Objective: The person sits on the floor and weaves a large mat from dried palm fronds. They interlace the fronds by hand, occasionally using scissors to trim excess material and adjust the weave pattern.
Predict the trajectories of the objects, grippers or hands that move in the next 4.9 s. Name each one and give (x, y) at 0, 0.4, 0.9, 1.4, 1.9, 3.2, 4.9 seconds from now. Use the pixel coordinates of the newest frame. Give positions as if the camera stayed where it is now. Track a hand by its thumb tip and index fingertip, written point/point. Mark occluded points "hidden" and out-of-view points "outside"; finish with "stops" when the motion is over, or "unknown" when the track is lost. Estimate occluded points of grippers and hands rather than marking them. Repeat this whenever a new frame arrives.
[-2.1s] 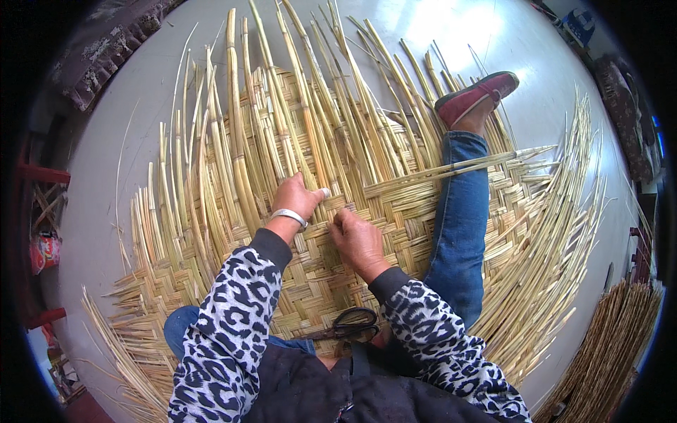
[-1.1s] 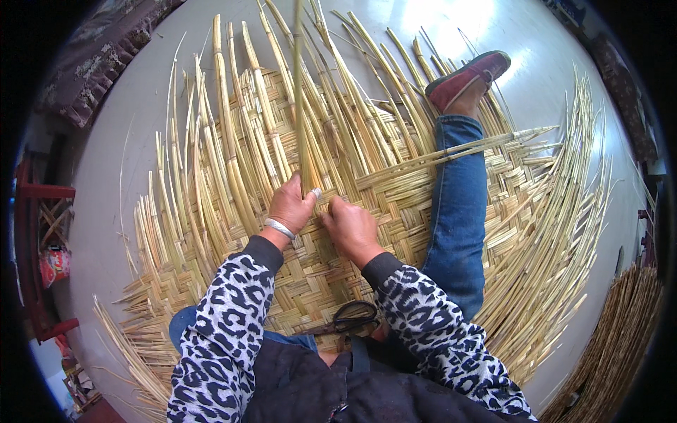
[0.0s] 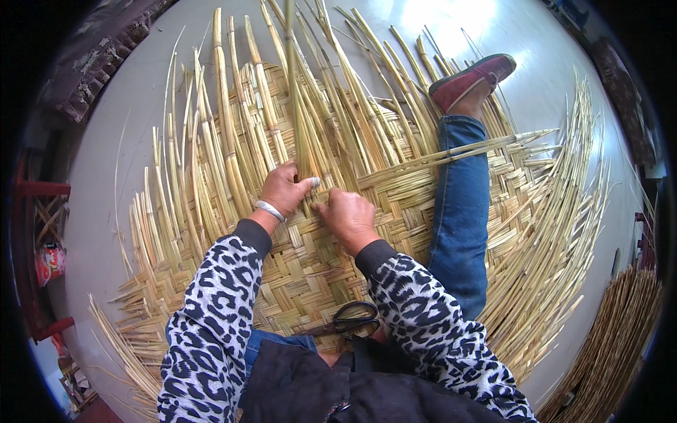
long greenish-yellow reed strip: (294, 95) (311, 95) (287, 89) (300, 83) (306, 87) (258, 98) (258, 98)
left hand: (315, 181)/(309, 172) (311, 161)/(305, 148) (300, 127)/(292, 119) (306, 134)/(298, 127) (306, 132)/(296, 128) (277, 244)/(255, 220) (334, 325)/(327, 309)
right hand: (315, 206)/(335, 206) (316, 206)/(336, 206) (311, 208)/(332, 206) (306, 201)/(325, 199) (308, 196)/(325, 197) (324, 227)/(318, 213) (483, 277)/(466, 273)

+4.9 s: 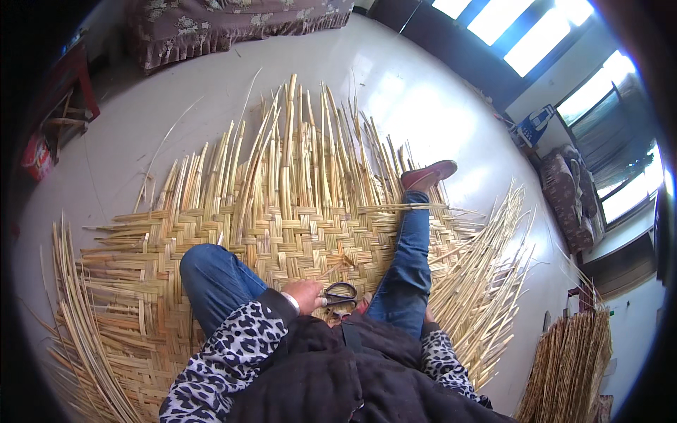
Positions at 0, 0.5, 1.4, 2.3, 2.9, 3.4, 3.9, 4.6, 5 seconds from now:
long pale tapered reed strip: (402, 207) (402, 207) (402, 207) (402, 207) (402, 207) (402, 207) (402, 207) (429, 204) (411, 144)
black scissors: (332, 296) (332, 296) (332, 296) (332, 296) (332, 296) (332, 296) (342, 282) (347, 276) (347, 276)
left hand: (323, 302)/(316, 292) (318, 291)/(315, 284) (310, 318)/(298, 317) (303, 321)/(289, 315) (327, 295)/(321, 296) (317, 319)/(309, 316) (337, 283)/(334, 274) (380, 218)/(375, 209) (379, 210)/(369, 213)
right hand: (426, 294)/(412, 296) (465, 309)/(449, 304) (464, 318)/(455, 308) (472, 277)/(454, 280) (417, 263)/(409, 285) (424, 267)/(415, 281) (430, 274)/(425, 274) (449, 202)/(445, 201) (417, 164)/(419, 162)

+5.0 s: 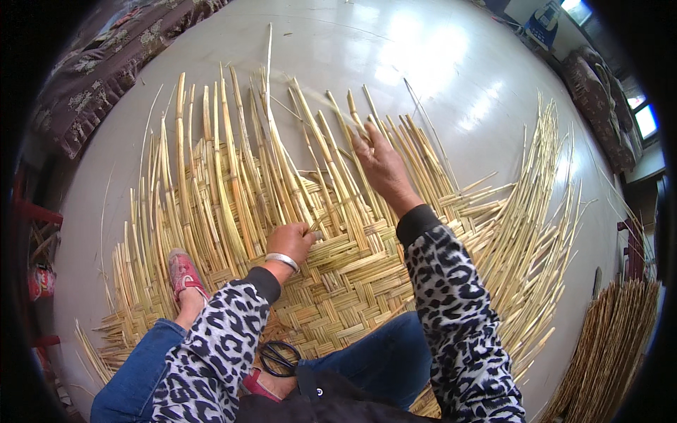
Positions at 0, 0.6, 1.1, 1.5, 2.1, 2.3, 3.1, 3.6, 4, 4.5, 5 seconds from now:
long pale tapered reed strip: (333, 111) (253, 150) (250, 141) (249, 141) (251, 143) (253, 144) (259, 145) (294, 134) (365, 200) (432, 199) (434, 192)
small bunch of thin reed strips: (324, 150) (329, 151) (353, 148) (335, 150) (330, 153) (319, 162) (323, 159) (325, 167) (339, 156) stops
left hand: (319, 235)/(308, 240) (314, 230)/(298, 241) (314, 231)/(301, 239) (315, 231)/(299, 238) (315, 230)/(300, 237) (315, 231)/(300, 237) (312, 231)/(300, 236) (323, 231)/(317, 227) (325, 225)/(320, 223) (331, 233)/(325, 228) (364, 230)/(359, 223)
right hand: (355, 143)/(366, 132) (332, 180)/(344, 178) (351, 179)/(359, 174) (339, 187)/(342, 187) (333, 203)/(337, 201) (330, 201)/(335, 195) (327, 213)/(331, 208) (332, 211)/(329, 212) (378, 189)/(374, 182) (390, 210)/(391, 204) (431, 185)/(421, 188)

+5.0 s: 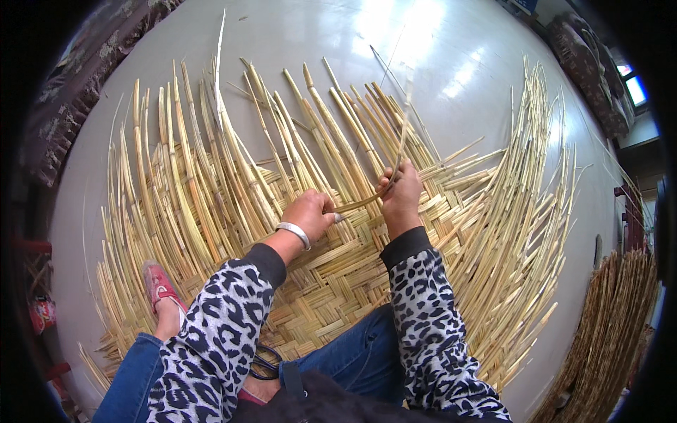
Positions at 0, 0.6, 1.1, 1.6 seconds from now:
long pale tapered reed strip: (398, 169) (305, 143) (295, 119) (365, 123)
left hand: (334, 217)/(328, 210) (324, 203)/(313, 207) (324, 198)/(316, 197) (328, 194)/(324, 190)
right hand: (406, 158)/(395, 163) (335, 166)/(340, 166) (332, 168)/(336, 166) (342, 160)/(342, 155)

